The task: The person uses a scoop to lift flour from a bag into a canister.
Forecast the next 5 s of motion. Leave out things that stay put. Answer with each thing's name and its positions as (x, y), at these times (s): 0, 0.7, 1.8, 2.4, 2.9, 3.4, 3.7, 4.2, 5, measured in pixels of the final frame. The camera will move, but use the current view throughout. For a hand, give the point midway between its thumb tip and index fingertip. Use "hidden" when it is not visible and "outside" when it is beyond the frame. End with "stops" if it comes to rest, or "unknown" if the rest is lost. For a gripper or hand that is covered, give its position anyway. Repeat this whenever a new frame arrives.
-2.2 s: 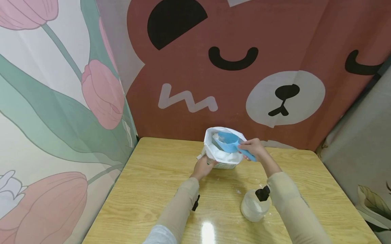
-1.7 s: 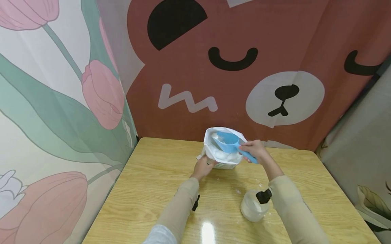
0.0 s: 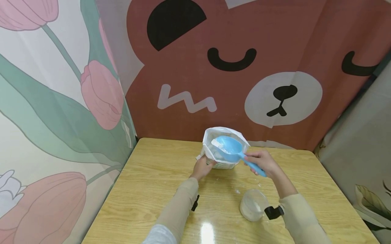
blue plastic scoop: (235, 151) (239, 154) (253, 167) (265, 173) (273, 183) (279, 195) stops
right hand: (245, 157) (251, 160) (267, 174) (281, 183) (291, 193) (300, 203) (302, 206) (299, 208) (293, 203)

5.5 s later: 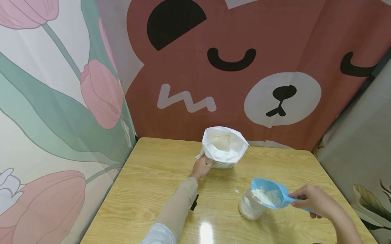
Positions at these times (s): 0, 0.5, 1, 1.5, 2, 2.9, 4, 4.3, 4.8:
blue plastic scoop: (277, 196) (276, 196) (276, 196) (276, 196) (275, 195) (275, 194) (275, 194) (276, 194) (273, 187)

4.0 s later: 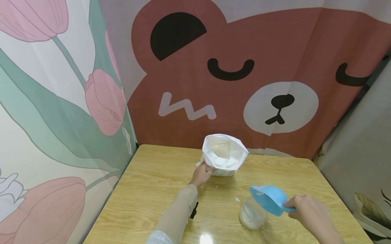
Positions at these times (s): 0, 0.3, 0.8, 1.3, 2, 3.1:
blue plastic scoop: (275, 201) (276, 201) (273, 194) (285, 188) (278, 195) (276, 199)
right hand: (288, 213) (289, 214) (291, 205) (292, 201) (286, 208) (283, 209)

